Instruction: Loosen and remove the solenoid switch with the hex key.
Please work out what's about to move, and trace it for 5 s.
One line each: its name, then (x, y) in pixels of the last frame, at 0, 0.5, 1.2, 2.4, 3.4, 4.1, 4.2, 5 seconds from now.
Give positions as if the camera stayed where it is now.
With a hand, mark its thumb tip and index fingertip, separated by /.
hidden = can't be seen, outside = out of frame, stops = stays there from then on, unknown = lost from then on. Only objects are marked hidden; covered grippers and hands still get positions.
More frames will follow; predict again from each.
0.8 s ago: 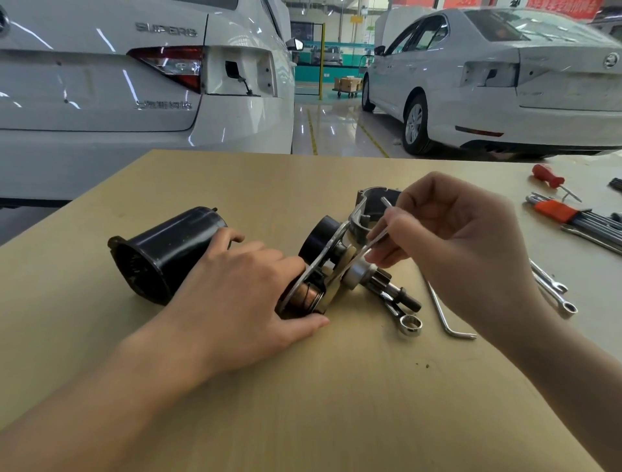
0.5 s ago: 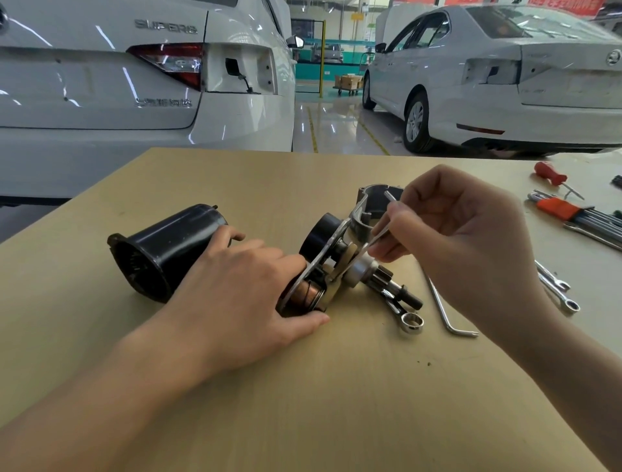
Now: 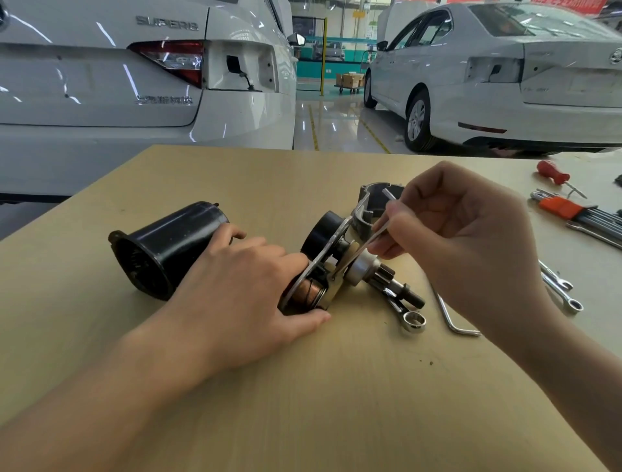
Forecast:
small L-shaped hex key: (373, 236) (337, 272) (368, 229) (460, 251) hidden hidden hidden (482, 286)
starter drive assembly with pinion shaft and plate: (352, 261) (330, 240) (337, 255) (351, 257) (359, 204) (373, 200) (370, 198) (341, 160)
copper solenoid plunger with spring and fork lever: (311, 291) (311, 291) (311, 291) (322, 275) (316, 251) (324, 258) (321, 258) (316, 245)
left hand: (340, 310)/(297, 287) (339, 307)/(301, 284) (338, 307)/(302, 281) (340, 279)/(296, 287) (294, 202)/(285, 216) (314, 210)/(308, 218) (319, 203)/(310, 205) (291, 177)/(342, 191)
right hand: (383, 208)/(396, 218) (332, 262)/(339, 262) (371, 213)/(361, 225) (459, 254)/(466, 252) (346, 247)/(353, 198) (360, 237)/(367, 193) (368, 230)/(374, 183) (316, 212)/(296, 218)

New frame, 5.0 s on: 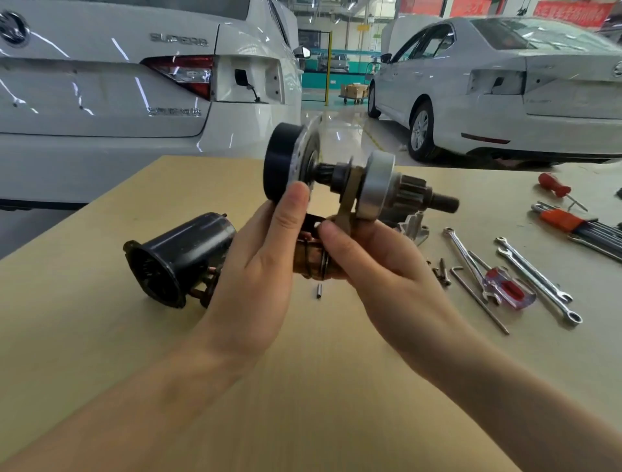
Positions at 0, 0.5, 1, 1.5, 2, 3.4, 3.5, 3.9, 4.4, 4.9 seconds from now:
starter drive assembly with pinion shaft and plate: (345, 179) (358, 189) (348, 184) (340, 181) (298, 160) (228, 159) (226, 159) (237, 163) (294, 177) (381, 261)
copper solenoid plunger with spring and fork lever: (321, 259) (343, 254) (332, 281) (340, 275) (329, 276) (281, 268) (283, 266) stops
left hand: (299, 196)/(346, 207) (316, 192)/(332, 245) (309, 195)/(348, 249) (292, 200)/(325, 234) (253, 175)/(313, 192) (193, 165)/(232, 182) (193, 165)/(233, 186) (204, 162)/(238, 192) (257, 175)/(281, 212) (359, 245)/(340, 274)
right hand: (322, 228)/(302, 233) (297, 261)/(304, 267) (309, 275)/(311, 268) (296, 286)/(305, 289) (297, 270)/(315, 282) (264, 232)/(283, 247) (266, 228)/(284, 239) (310, 287)/(309, 279) (390, 278)/(406, 287) (346, 282)/(367, 296)

